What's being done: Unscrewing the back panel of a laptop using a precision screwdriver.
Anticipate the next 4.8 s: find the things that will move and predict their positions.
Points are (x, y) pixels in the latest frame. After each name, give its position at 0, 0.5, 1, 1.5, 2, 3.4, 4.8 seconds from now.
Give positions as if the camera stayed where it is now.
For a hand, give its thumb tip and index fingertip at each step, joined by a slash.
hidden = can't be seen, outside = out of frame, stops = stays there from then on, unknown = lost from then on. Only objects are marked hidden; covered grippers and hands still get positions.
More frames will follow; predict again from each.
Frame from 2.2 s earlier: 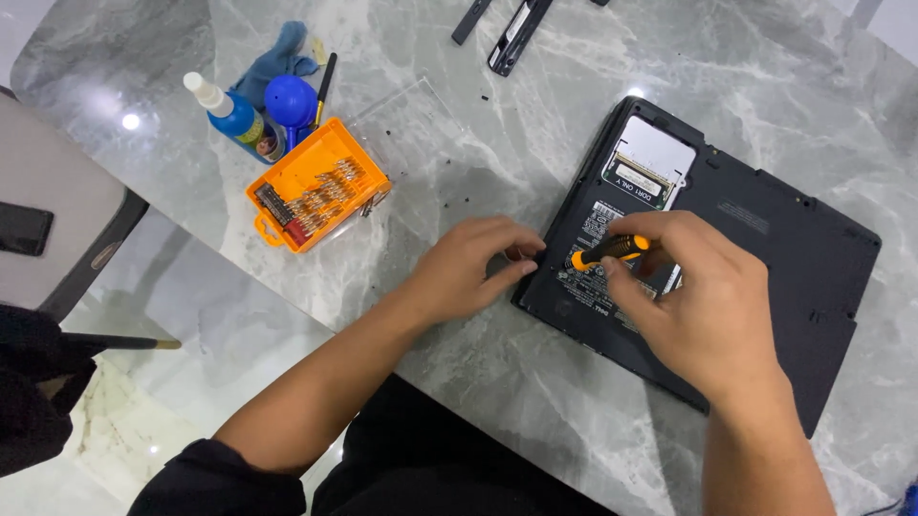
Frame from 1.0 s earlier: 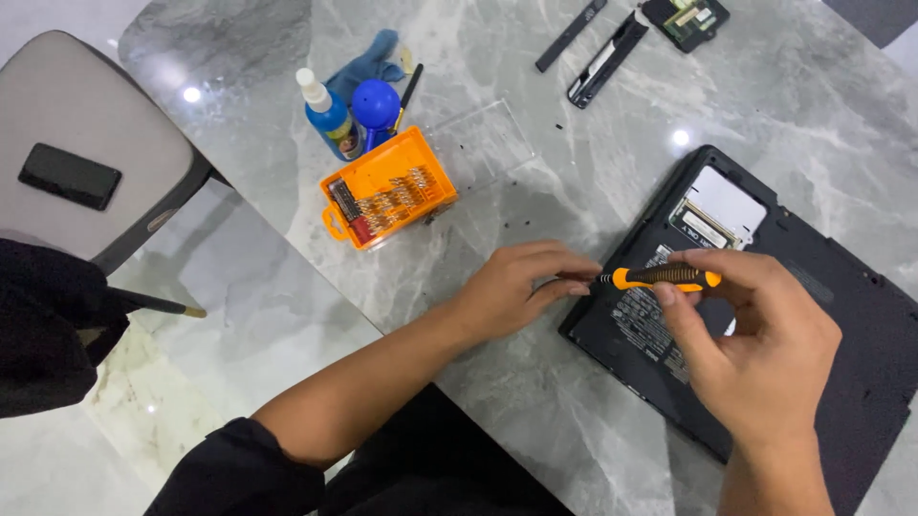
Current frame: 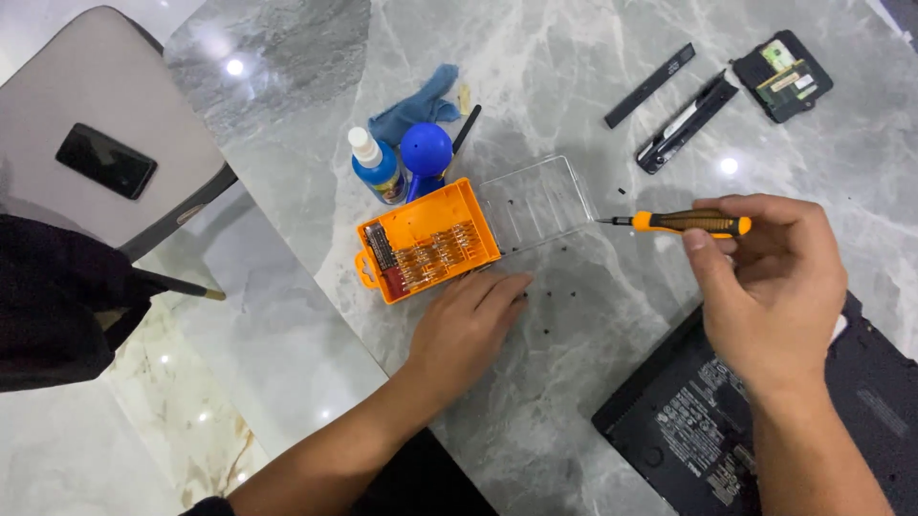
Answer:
orange and black precision screwdriver: (680, 222) (589, 210) (617, 257) (578, 259) (642, 261) outside outside
orange screwdriver bit case with clear lid: (429, 241) (428, 239) (448, 246) stops
left hand: (521, 303)/(525, 278) (516, 316)/(511, 303) (520, 313)/(511, 310) (524, 316)/(504, 317) (519, 308)/(524, 290) outside outside
right hand: (697, 233)/(731, 209) (605, 221)/(600, 193) (631, 264)/(628, 241) (588, 267)/(587, 247) (673, 264)/(690, 242) outside outside

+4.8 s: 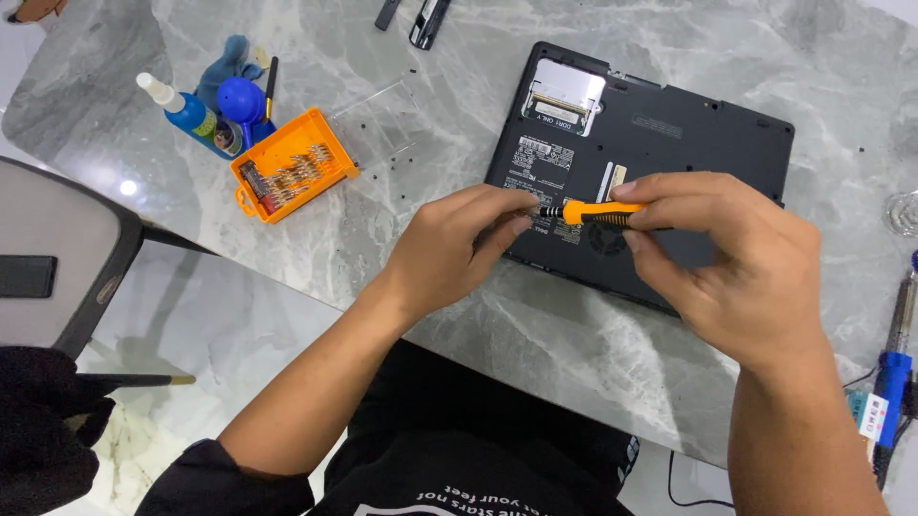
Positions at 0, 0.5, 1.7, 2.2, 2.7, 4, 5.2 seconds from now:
orange and black precision screwdriver: (594, 212) (601, 192) (504, 163) (482, 156) (482, 156) (486, 162) (481, 167)
left hand: (525, 223)/(536, 202) (470, 226)/(468, 190) (482, 238)/(474, 201) (482, 240)/(475, 202) (482, 249)/(477, 206) stops
right hand: (627, 224)/(641, 220) (616, 200)/(629, 191) (508, 172)/(498, 146) (501, 152)/(484, 131) (496, 160)/(496, 140) (498, 152)/(516, 151) (494, 166)/(506, 157)

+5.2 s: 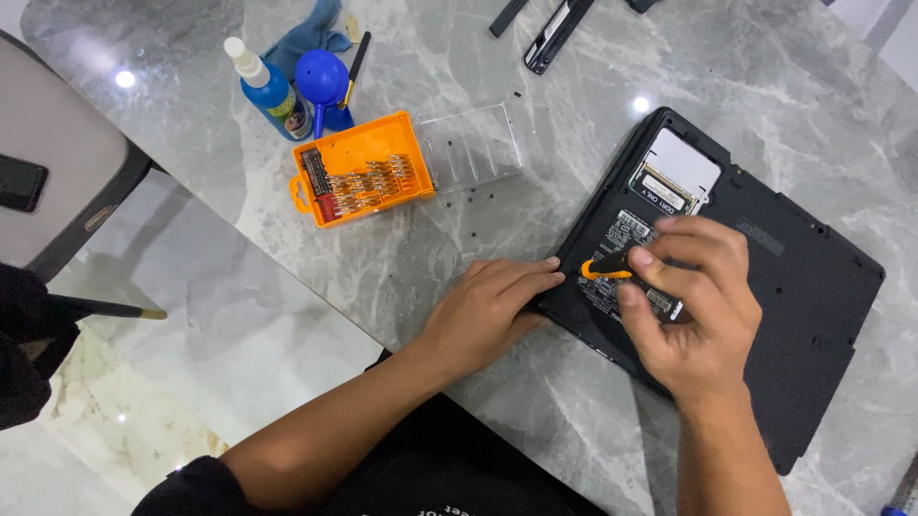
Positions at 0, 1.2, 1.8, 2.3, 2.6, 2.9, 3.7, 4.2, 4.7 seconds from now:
orange and black precision screwdriver: (607, 269) (613, 264) (627, 218) (482, 191) (500, 189) (610, 253) outside outside outside
left hand: (548, 322)/(561, 279) (546, 321)/(560, 278) (551, 325)/(563, 280) (455, 294)/(455, 275) (420, 255)/(427, 231) (504, 262)/(517, 243) (677, 422)/(684, 401) (725, 471)/(722, 460) (729, 476)/(728, 474)
right hand: (625, 275)/(642, 270) (617, 259)/(648, 266) (630, 234)/(681, 207) (493, 204)/(509, 176) (511, 202)/(535, 174) (635, 269)/(688, 250) outside outside outside

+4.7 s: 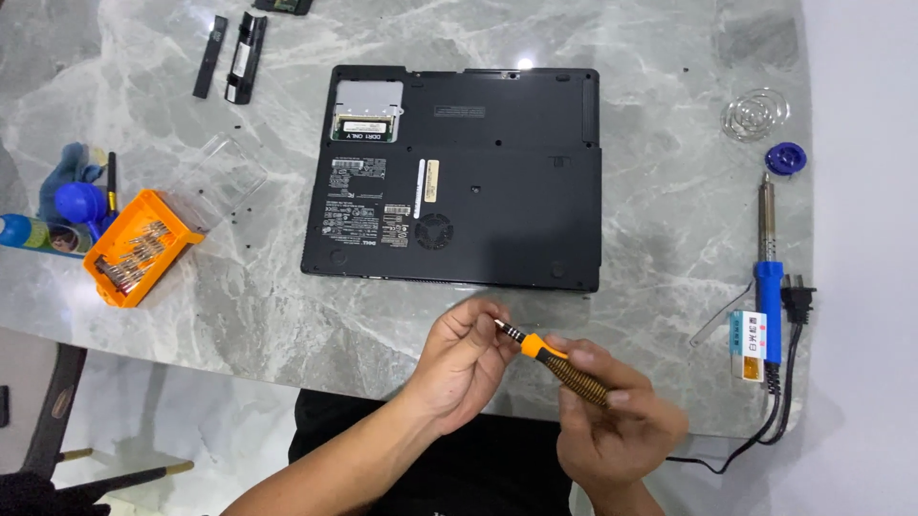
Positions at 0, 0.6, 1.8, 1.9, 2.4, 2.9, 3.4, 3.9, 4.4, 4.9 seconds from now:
orange and black precision screwdriver: (555, 363) (578, 364) (632, 279) (629, 276) (614, 274) (598, 275) (605, 265) (610, 269) (609, 274) (618, 254)
left hand: (488, 318)/(498, 317) (507, 324)/(518, 318) (559, 356)/(544, 314) (558, 356)/(544, 314) (527, 334)/(522, 344) (526, 307)/(536, 293) (610, 299)/(600, 273) (604, 298)/(608, 266) (604, 298)/(618, 273) (597, 289)/(601, 282)
right hand: (571, 389)/(618, 404) (584, 387)/(638, 393) (639, 284)/(672, 266) (637, 284)/(669, 264) (617, 279)/(636, 257) (606, 264)/(615, 256) (606, 275)/(621, 253) (625, 250)/(662, 266) (621, 260)/(626, 259) (610, 271)/(617, 253)

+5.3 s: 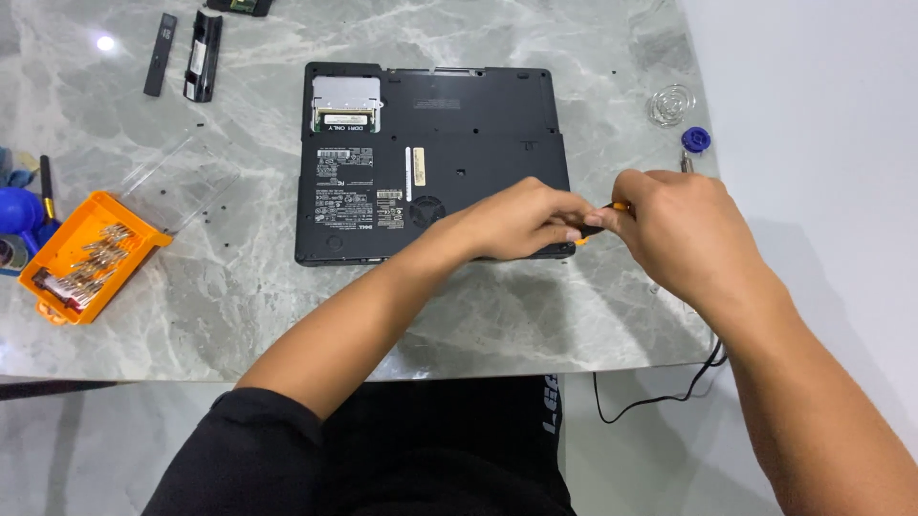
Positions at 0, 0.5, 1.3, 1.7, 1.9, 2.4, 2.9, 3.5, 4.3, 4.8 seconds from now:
orange and black precision screwdriver: (598, 222) (594, 216) (593, 214) (594, 220) (597, 216) (602, 212) (589, 191) (550, 240) (497, 248) (563, 200)
left hand: (578, 240)/(596, 231) (584, 242)/(569, 239) (579, 239)/(586, 231) (582, 242)/(579, 235) (585, 236)/(579, 233) (580, 227)/(586, 219) (537, 222)/(543, 215) (417, 226)/(409, 177) (387, 252)/(373, 199) (333, 288)/(291, 180)
right hand: (600, 214)/(637, 218) (603, 221)/(606, 213) (597, 215)/(614, 209) (572, 210)/(645, 231) (575, 206)/(646, 228) (589, 198)/(642, 215) (605, 164)/(633, 188) (613, 272)/(642, 244) (556, 262)/(589, 234) (600, 218)/(607, 201)

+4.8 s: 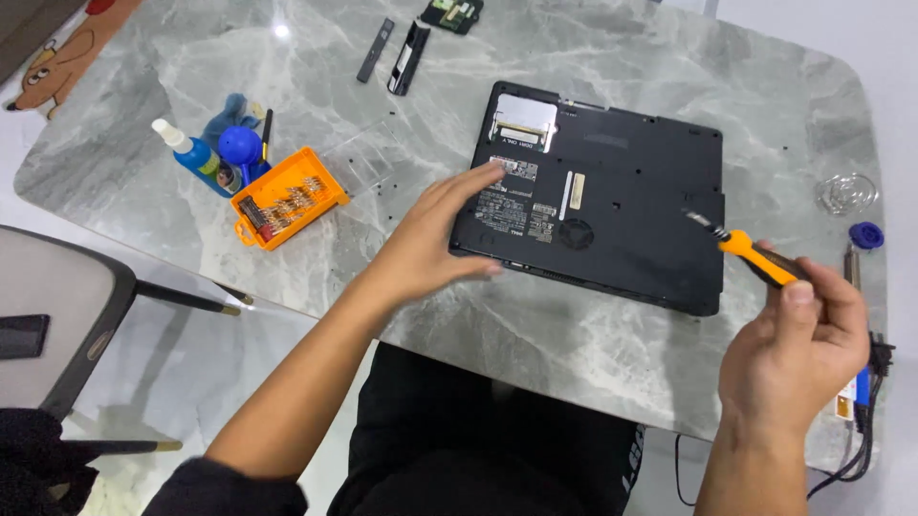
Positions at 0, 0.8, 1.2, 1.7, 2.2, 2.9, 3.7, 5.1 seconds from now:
orange and black precision screwdriver: (753, 254) (740, 237) (845, 198) (900, 138) (869, 195) (678, 226) (660, 234) (649, 243)
black laptop: (595, 196) (606, 195) (648, 190) (681, 180) (692, 169) stops
left hand: (504, 275)/(503, 172) (476, 253)/(476, 212) (494, 223)/(504, 205) (562, 230)/(554, 190) (577, 210)/(567, 167) (578, 215)/(565, 165) (575, 219)/(563, 170) (551, 196)/(557, 216)
right hand: (797, 281)/(804, 266) (777, 263)/(779, 253) (883, 221)/(860, 208) outside outside/(909, 177) (733, 241)/(747, 236) (710, 246)/(731, 245) (692, 257)/(707, 260)

